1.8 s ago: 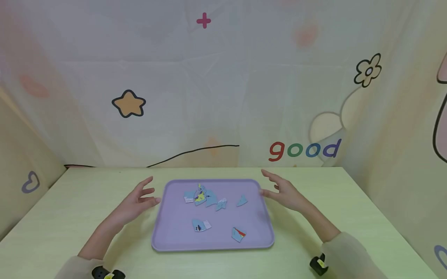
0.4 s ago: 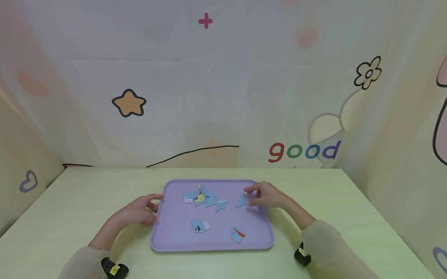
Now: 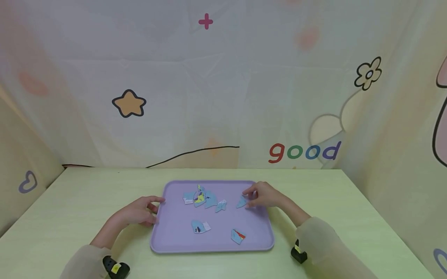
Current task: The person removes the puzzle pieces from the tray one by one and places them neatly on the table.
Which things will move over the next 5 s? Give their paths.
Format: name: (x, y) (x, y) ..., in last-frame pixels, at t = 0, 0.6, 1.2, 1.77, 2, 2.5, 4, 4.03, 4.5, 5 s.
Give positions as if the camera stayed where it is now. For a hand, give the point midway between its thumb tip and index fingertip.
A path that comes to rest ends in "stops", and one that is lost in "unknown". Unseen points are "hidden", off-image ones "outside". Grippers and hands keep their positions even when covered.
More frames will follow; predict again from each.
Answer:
small light blue triangular fin puzzle piece: (242, 202) (241, 202) (241, 203) (240, 200) (246, 198) (265, 193) (278, 195) stops
right hand: (246, 196) (245, 197) (246, 198) (247, 196) (251, 195) (268, 191) (280, 190) (280, 190) (281, 188) (275, 190)

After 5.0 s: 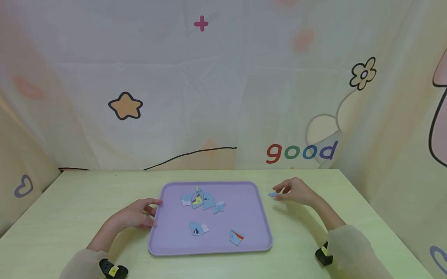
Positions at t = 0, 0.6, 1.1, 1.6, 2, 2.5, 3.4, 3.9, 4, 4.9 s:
blue puzzle piece with red stripe: (236, 237) (236, 237) (236, 237) (236, 237) (237, 237) (236, 237) (236, 235) (236, 232) (237, 231) (258, 211)
right hand: (273, 190) (257, 202) (243, 218) (237, 228) (238, 230) (238, 229) (238, 227) (237, 225) (238, 225) (260, 207)

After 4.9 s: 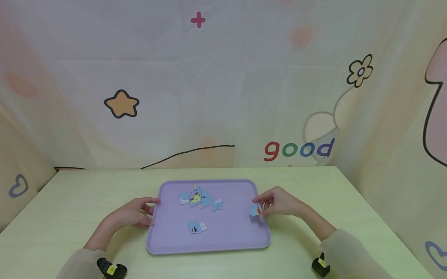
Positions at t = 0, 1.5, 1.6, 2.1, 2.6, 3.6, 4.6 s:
blue puzzle piece with red stripe: (256, 209) (279, 206) stops
right hand: (258, 205) (278, 202) (278, 202) (278, 201) (265, 199) (217, 215) (207, 220)

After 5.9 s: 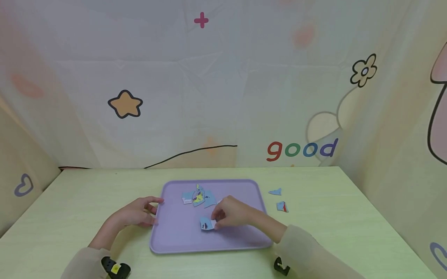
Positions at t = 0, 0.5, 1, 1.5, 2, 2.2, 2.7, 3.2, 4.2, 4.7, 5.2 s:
blue and white shark head puzzle piece: (208, 224) (227, 215) (246, 206) (268, 196) (287, 191) (291, 192) (293, 194) stops
right hand: (217, 219) (236, 211) (252, 203) (272, 195) (290, 191) (293, 191) (295, 193) (296, 194) (287, 191) (268, 188) (245, 192)

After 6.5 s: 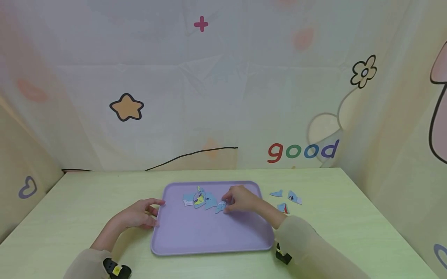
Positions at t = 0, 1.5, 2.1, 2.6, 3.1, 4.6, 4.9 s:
light blue forked puzzle piece with white edge: (221, 207) (231, 204) (246, 199) (269, 197) (288, 198) (300, 212) (300, 213)
right hand: (226, 201) (235, 198) (249, 194) (272, 192) (288, 193) (299, 207) (297, 204)

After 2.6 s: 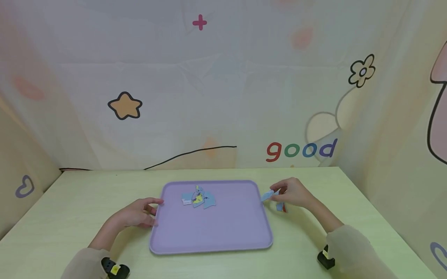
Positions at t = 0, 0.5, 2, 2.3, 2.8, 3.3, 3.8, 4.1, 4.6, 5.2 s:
light blue forked puzzle piece with white edge: (267, 195) (286, 197) (298, 211) stops
right hand: (270, 191) (286, 192) (297, 205) (295, 203) (279, 194) (255, 191) (234, 193) (225, 194) (215, 195) (215, 199)

